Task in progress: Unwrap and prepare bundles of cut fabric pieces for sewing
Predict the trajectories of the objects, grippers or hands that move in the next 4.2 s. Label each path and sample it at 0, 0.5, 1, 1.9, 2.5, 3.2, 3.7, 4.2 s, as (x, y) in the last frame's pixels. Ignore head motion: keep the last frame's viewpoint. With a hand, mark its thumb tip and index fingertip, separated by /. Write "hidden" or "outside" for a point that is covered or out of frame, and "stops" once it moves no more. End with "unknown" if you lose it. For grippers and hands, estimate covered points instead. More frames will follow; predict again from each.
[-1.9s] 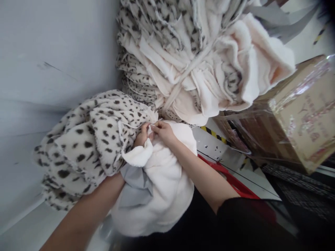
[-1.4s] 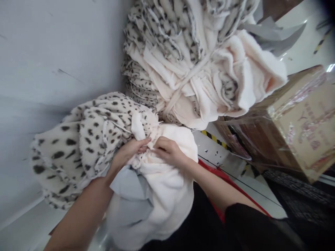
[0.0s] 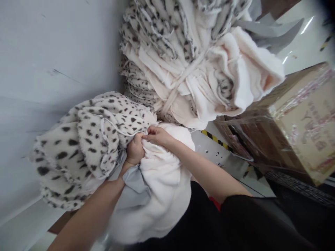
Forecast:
bundle of spotted and cream plush fabric: (124, 155) (122, 157) (121, 158) (119, 161) (118, 160) (117, 162) (115, 163) (110, 163)
left hand: (144, 141)/(143, 137) (145, 146)/(149, 144) unknown
right hand: (143, 138)/(150, 136) (145, 137)/(149, 137) (149, 143)/(148, 145) (138, 144)/(137, 147) (134, 134)/(137, 141) unknown

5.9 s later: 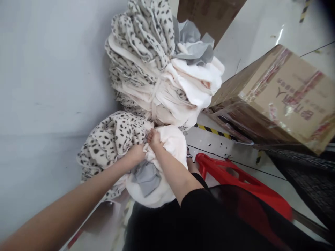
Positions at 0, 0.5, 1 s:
right hand: (151, 129)/(153, 135) (143, 132)/(147, 134) (141, 141)/(143, 145)

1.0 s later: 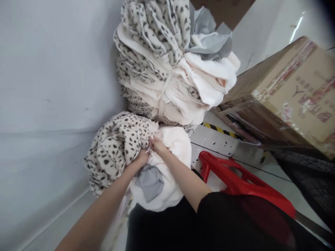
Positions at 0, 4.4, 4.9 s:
bundle of spotted and cream plush fabric: (140, 156) (150, 148) (150, 147)
right hand: (148, 138)/(150, 142) (161, 141)/(163, 148) (159, 142)/(160, 151)

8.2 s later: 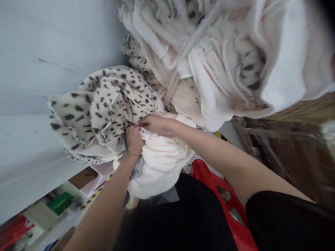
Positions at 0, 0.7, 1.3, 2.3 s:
left hand: (141, 133)/(140, 131) (141, 138)/(139, 131) (143, 142)/(146, 137) (144, 142)/(146, 145)

